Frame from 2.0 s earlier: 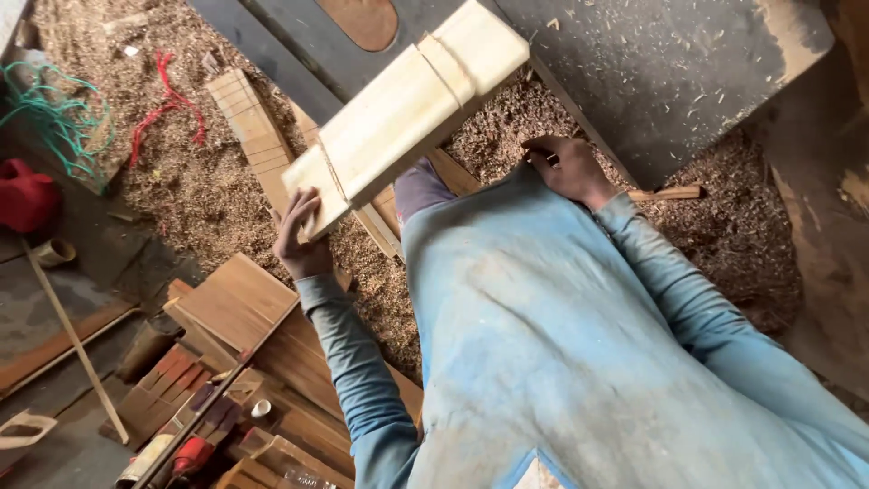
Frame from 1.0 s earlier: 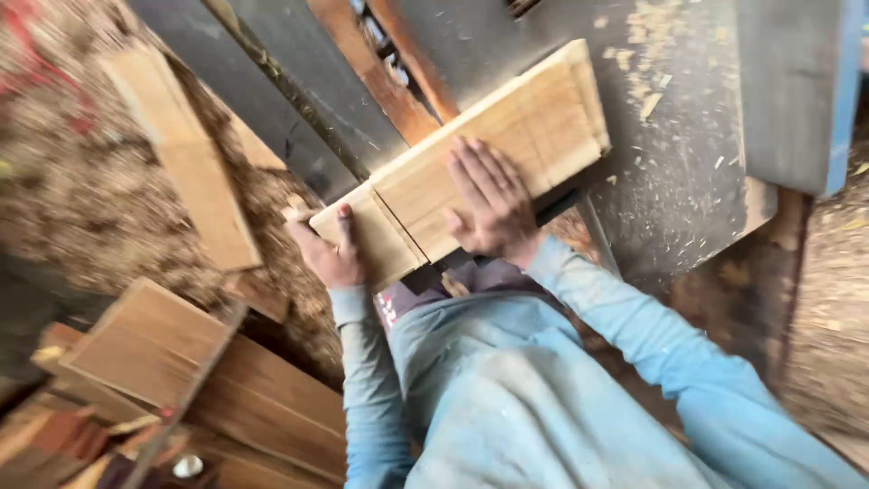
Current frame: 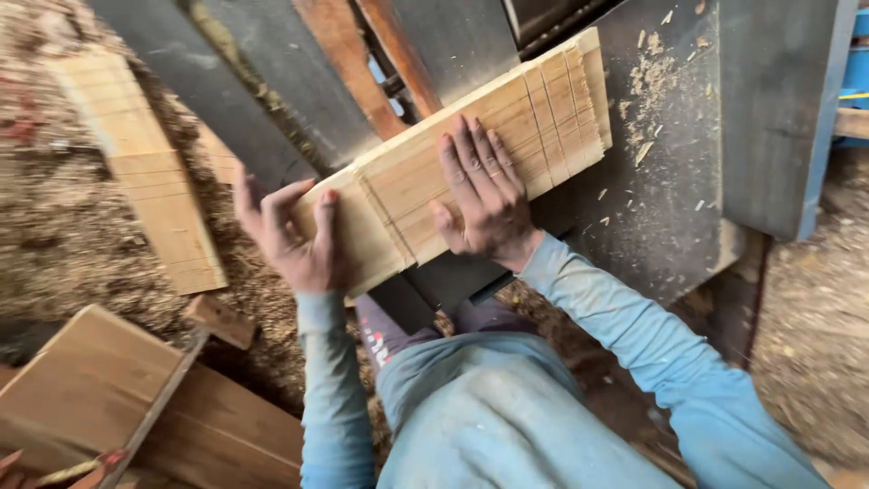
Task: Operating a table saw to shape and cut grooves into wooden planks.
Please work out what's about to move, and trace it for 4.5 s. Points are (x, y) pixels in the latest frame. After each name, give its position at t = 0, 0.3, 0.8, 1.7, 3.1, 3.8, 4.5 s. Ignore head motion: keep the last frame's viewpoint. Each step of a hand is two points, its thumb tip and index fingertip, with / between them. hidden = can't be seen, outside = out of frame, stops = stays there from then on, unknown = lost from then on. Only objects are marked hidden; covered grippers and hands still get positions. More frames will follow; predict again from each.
grooved light wooden plank: (451, 166) (453, 173) (466, 176) (481, 174) (482, 155) (487, 150) (488, 151)
left hand: (329, 191)/(308, 186) (328, 200)/(309, 198) (331, 208)/(311, 206) (325, 209)/(312, 206) (322, 196)/(312, 195) (325, 190)/(316, 188) (334, 184)/(322, 181)
right hand: (439, 198)/(448, 132) (433, 228)/(452, 141) (429, 226)/(450, 141) (442, 233)/(466, 143) (443, 213)/(474, 129) (445, 210)/(482, 122) (453, 204)/(492, 115)

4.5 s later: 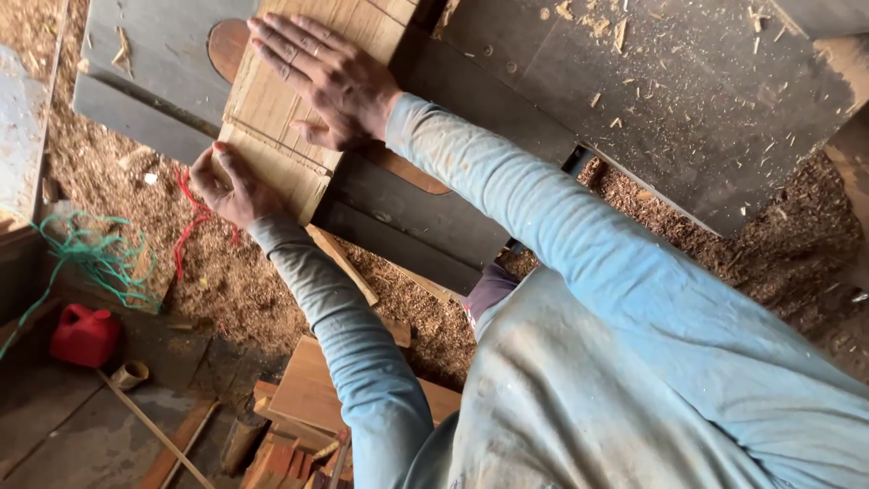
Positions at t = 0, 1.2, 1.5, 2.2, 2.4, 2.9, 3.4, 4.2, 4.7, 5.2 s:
grooved light wooden plank: (323, 68) (270, 55) (282, 144) (367, 179) (364, 192) (360, 190) (369, 198) (409, 184) (391, 157) (371, 108)
left hand: (218, 149)/(219, 152) (241, 161)/(251, 171) (338, 270)/(325, 278) (391, 301)/(382, 288) (381, 329)/(348, 327) (351, 311)/(360, 296) (324, 308)/(315, 310) (367, 304)/(354, 281) (319, 227)/(315, 227) (304, 189)/(301, 209)
right hand: (290, 122)/(262, 34) (279, 118)/(202, 52) (373, 225)/(334, 191) (547, 233)/(528, 223) (542, 240)/(521, 230) (537, 249)/(516, 237) (538, 236)/(517, 223) (430, 227)/(401, 179) (399, 175)/(374, 130) (360, 156)/(336, 93)

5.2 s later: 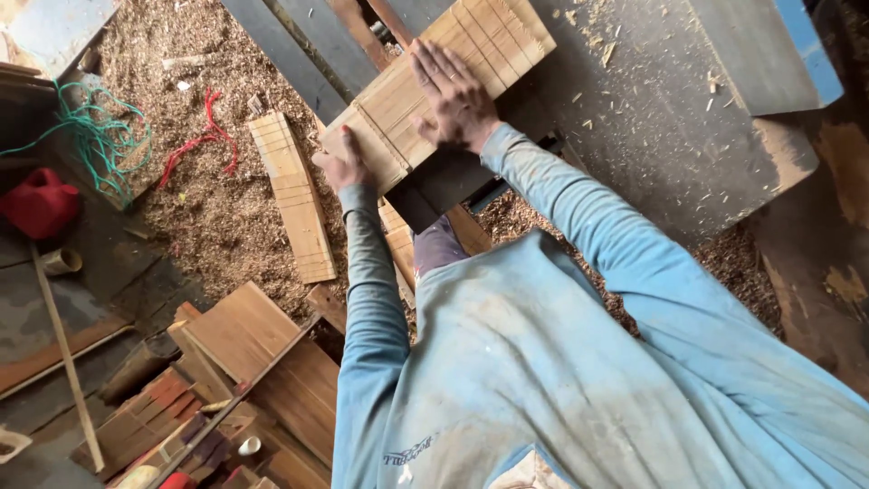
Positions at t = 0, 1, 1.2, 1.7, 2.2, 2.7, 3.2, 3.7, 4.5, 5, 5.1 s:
grooved light wooden plank: (437, 84) (428, 62) (426, 54) (423, 48) (439, 123) (446, 119) (439, 104) (427, 85) (388, 46) (395, 81) (397, 115)
left hand: (347, 128)/(332, 148) (333, 110)/(323, 120) (328, 101)/(325, 114) (322, 98)/(301, 112) (353, 182)/(338, 186) (357, 157)/(324, 170) (358, 145)/(328, 152) (342, 127)/(321, 121) (323, 118)/(293, 123) (370, 170)/(345, 182) (387, 207)/(363, 217)
right hand: (414, 114)/(419, 54) (404, 84)/(409, 16) (402, 76)/(406, 5) (397, 82)/(401, 6) (417, 170)/(414, 103) (428, 150)/(435, 87) (421, 129)/(426, 62) (408, 108)/(411, 38) (380, 76)/(357, 2) (370, 110)/(346, 54) (384, 152)/(365, 100)

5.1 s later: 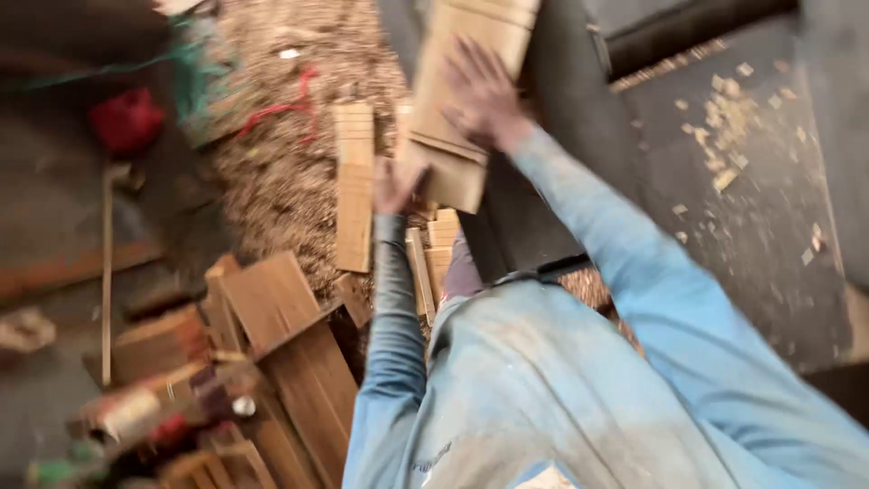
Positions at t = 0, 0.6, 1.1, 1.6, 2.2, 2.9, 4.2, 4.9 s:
grooved light wooden plank: (470, 79) (481, 160) (487, 136) (496, 132) (500, 105) (486, 81) (487, 78) (488, 67)
left hand: (428, 161)/(404, 163) (431, 245)/(442, 238) (437, 217)/(435, 175) (697, 324)/(740, 306) (418, 148)/(404, 123) (405, 72)/(383, 79) (403, 68)/(389, 76) (399, 64)/(393, 70)
right hand: (446, 106)/(448, 52) (597, 252)/(589, 250) (468, 165)/(465, 126) (464, 144)/(469, 91) (465, 126)/(475, 73) (462, 91)/(481, 37) (439, 88)/(473, 32) (451, 81)/(465, 20)

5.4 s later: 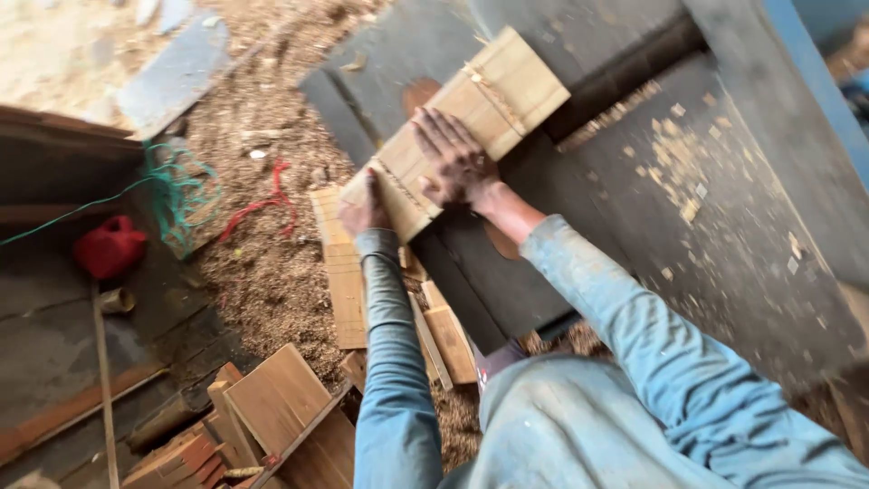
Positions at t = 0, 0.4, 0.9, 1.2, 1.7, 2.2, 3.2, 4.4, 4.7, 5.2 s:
grooved light wooden plank: (455, 136) (423, 125) (430, 126) (455, 169) (436, 163) (419, 128) (431, 147) (424, 139) (411, 146) (411, 148)
left hand: (369, 170)/(372, 173) (353, 182)/(356, 204) (351, 193)/(352, 216) (356, 206)/(370, 225) (358, 180)/(324, 175) (353, 157)/(349, 149) (348, 166)/(348, 163) (336, 159)/(337, 158) (328, 162)/(328, 162) (335, 165)/(334, 164)
right hand: (423, 176)/(418, 118) (406, 172)/(383, 114) (408, 189)/(393, 134) (418, 225)/(420, 167) (409, 185)/(413, 142) (404, 151)/(413, 122) (392, 173)/(405, 124) (381, 173)/(395, 118) (373, 173)/(379, 120) (374, 176)/(378, 122)

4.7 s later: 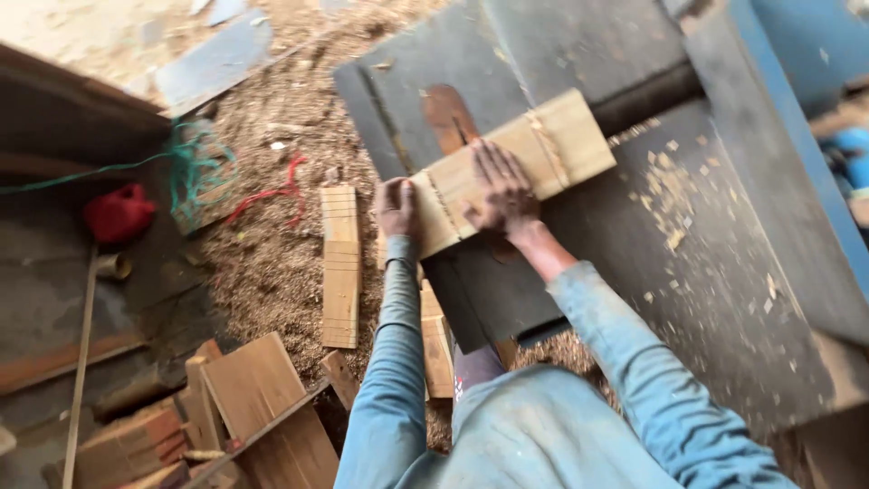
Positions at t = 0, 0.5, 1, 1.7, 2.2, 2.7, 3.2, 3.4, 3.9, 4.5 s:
grooved light wooden plank: (500, 174) (497, 175) (514, 171) (493, 144) (485, 157) (490, 234) (541, 254) (583, 245) (578, 255) (550, 187)
left hand: (407, 179)/(405, 178) (410, 182)/(407, 181) (416, 185)/(416, 188) (394, 184)/(387, 183) (407, 197)/(391, 208) (418, 263)/(390, 268) (462, 301)/(446, 296) (485, 289)/(470, 286) (477, 274)/(477, 283) (473, 192)/(448, 190)
right hand: (462, 197)/(475, 144) (462, 201)/(475, 147) (471, 197)/(486, 143) (458, 195)/(459, 130) (462, 200)/(451, 147) (470, 286)/(471, 234) (599, 321)/(588, 303) (648, 330)/(638, 321) (674, 313)/(664, 304) (674, 298)/(661, 289)

